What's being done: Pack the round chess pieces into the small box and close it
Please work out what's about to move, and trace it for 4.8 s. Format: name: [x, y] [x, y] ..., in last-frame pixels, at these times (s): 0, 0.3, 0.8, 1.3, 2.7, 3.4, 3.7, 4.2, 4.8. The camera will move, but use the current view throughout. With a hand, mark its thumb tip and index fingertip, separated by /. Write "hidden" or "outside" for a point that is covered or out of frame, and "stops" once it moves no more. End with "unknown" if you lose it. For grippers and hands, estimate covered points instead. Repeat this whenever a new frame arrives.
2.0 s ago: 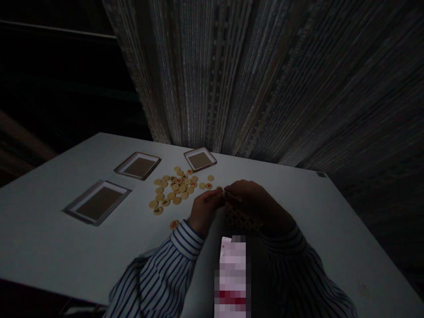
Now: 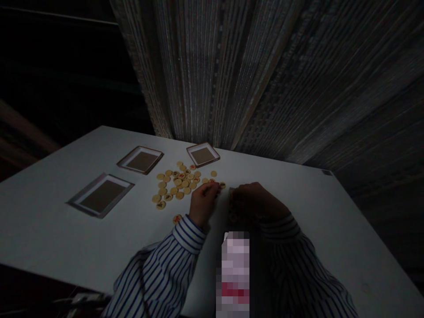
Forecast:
round wooden chess piece: hidden hidden hidden hidden [206, 201] [205, 198] [207, 192] [229, 174] [243, 172]
left hand: [219, 184]/[220, 186] [218, 184]/[220, 185] [218, 184]/[219, 185] [216, 182]/[218, 184] [204, 197]/[206, 192] [205, 202]/[207, 195] [208, 196]/[210, 188] [230, 180]/[231, 171] [242, 180]/[245, 168]
right hand: [236, 200]/[236, 199] [236, 200]/[236, 199] [236, 199]/[235, 199] [237, 199]/[233, 198] [237, 187]/[237, 188] [237, 187]/[237, 190] [236, 186]/[237, 189] [243, 176]/[240, 177] [247, 172]/[248, 172]

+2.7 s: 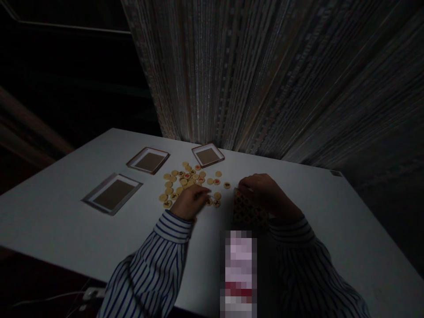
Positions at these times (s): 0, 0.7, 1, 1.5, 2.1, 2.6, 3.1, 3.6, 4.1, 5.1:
round wooden chess piece: [211, 201] [210, 198] [212, 192] [234, 174] [248, 172] stops
left hand: [209, 196]/[211, 192] [210, 201]/[212, 195] [213, 196]/[215, 188] [235, 180]/[236, 171] [247, 179]/[250, 168] [244, 167]/[244, 170] [247, 172]/[247, 171] [245, 167]/[245, 163] [248, 168]/[249, 167] [246, 173]/[246, 169]
right hand: [242, 187]/[242, 188] [241, 187]/[242, 190] [241, 186]/[242, 189] [248, 176]/[245, 177] [252, 172]/[253, 172] [253, 171]/[252, 173] [252, 173]/[250, 173] [252, 172]/[248, 168] stops

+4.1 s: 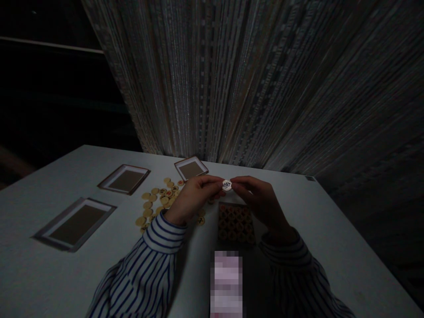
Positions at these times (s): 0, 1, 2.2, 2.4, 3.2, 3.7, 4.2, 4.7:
round wooden chess piece: [227, 185] [227, 186] [226, 186] [226, 186] [224, 188] [223, 191] [223, 194] [223, 199]
left hand: [227, 184]/[229, 183] [226, 189]/[226, 184] [227, 187]/[226, 186] [226, 186]/[227, 187] [223, 186]/[225, 188] [221, 188]/[223, 191] [221, 193]/[223, 195] [217, 192]/[219, 192]
right hand: [232, 186]/[229, 184] [233, 186]/[229, 184] [232, 187]/[229, 185] [232, 187]/[229, 185] [225, 195]/[223, 185] [223, 197]/[222, 188] [224, 200]/[223, 193] [226, 205]/[226, 199]

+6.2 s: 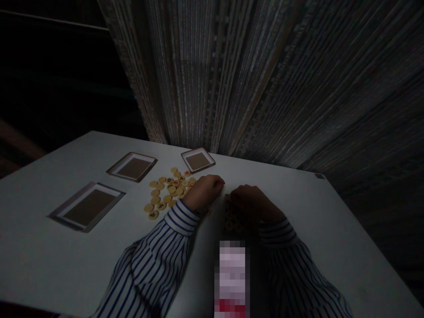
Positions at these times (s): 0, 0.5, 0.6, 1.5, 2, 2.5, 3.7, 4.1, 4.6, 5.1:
left hand: [222, 185]/[225, 188] [222, 185]/[225, 189] [222, 185]/[225, 189] [222, 185]/[225, 189] [223, 185]/[225, 190] [223, 185]/[225, 190] [224, 183]/[226, 186] [222, 207]/[225, 207] [222, 229]/[225, 220] [220, 231]/[226, 223]
right hand: [234, 199]/[236, 200] [234, 199]/[237, 201] [234, 199]/[237, 200] [234, 199]/[235, 200] [234, 198]/[235, 201] [234, 198]/[235, 201] [260, 201]/[255, 200] [267, 213]/[262, 207] [262, 217]/[256, 213] [261, 217]/[254, 213]

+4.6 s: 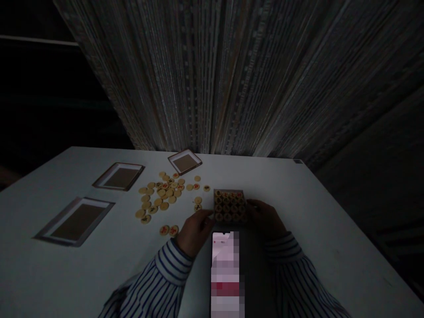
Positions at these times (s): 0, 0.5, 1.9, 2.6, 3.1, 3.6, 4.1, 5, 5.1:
left hand: [212, 221]/[214, 213] [211, 223]/[216, 216] [211, 223]/[218, 218] [210, 222]/[216, 218] [211, 223]/[216, 219] [211, 223]/[215, 221] [212, 222]/[214, 221] [214, 223]/[215, 222] [213, 225]/[214, 225]

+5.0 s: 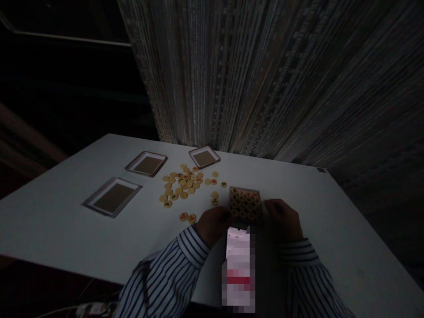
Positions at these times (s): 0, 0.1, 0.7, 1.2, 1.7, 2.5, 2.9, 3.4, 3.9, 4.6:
round wooden chess piece: [215, 201] [215, 201] [215, 201] [215, 201] [215, 201] hidden hidden [220, 200] [222, 200] [226, 199]
left hand: [231, 218]/[231, 217] [230, 220]/[230, 220] [210, 217]/[215, 217] [192, 196]/[195, 194] [216, 203]/[213, 197] [215, 204]/[216, 198] [216, 202]/[217, 196] [222, 205]/[222, 196] [224, 206]/[223, 196] [225, 207]/[228, 197]
right hand: [266, 203]/[265, 205] [267, 202]/[265, 205] [266, 202]/[264, 199] [256, 199]/[254, 197] [233, 200]/[229, 200] [233, 207]/[229, 207] [233, 208]/[229, 207] [233, 207]/[230, 206] stops

